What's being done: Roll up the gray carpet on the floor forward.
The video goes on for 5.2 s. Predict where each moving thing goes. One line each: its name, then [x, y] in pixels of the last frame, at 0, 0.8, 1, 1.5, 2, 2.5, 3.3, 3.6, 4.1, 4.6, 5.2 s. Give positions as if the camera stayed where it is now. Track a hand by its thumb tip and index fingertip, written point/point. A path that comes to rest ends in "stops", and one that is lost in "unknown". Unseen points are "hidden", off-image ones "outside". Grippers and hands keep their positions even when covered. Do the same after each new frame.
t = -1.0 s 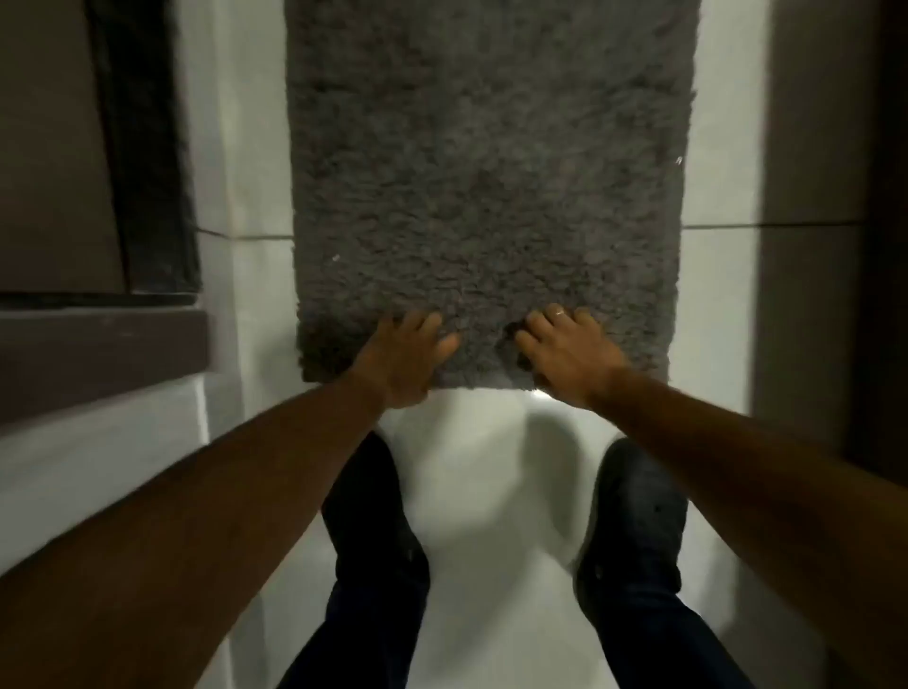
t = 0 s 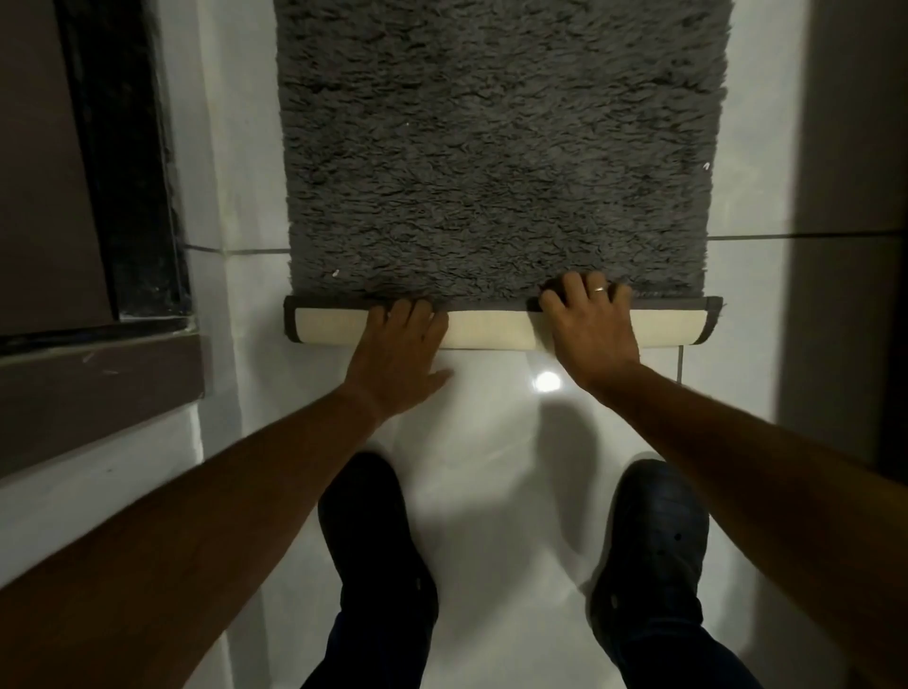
gray shaggy carpet with cream backing: [501, 185] [497, 203] [495, 188] [497, 185] [504, 210] [506, 196] [513, 189] [503, 274] [503, 239] [502, 321] [510, 290]
left hand: [436, 368]/[428, 322] [438, 402]/[433, 351] [472, 377]/[433, 290] [443, 356]/[428, 311] [466, 427]/[456, 335] [449, 368]/[453, 309] [443, 331]/[438, 260] [441, 405]/[430, 334] [469, 333]/[445, 239] [458, 376]/[459, 317] [473, 330]/[465, 246]
right hand: [571, 340]/[561, 308] [552, 341]/[562, 309] [540, 350]/[560, 303] [545, 331]/[566, 312] [554, 323]/[575, 299] [539, 366]/[566, 323] [554, 336]/[575, 259] [549, 397]/[554, 341] [535, 332]/[556, 238] [530, 362]/[534, 308] [513, 303]/[526, 225]

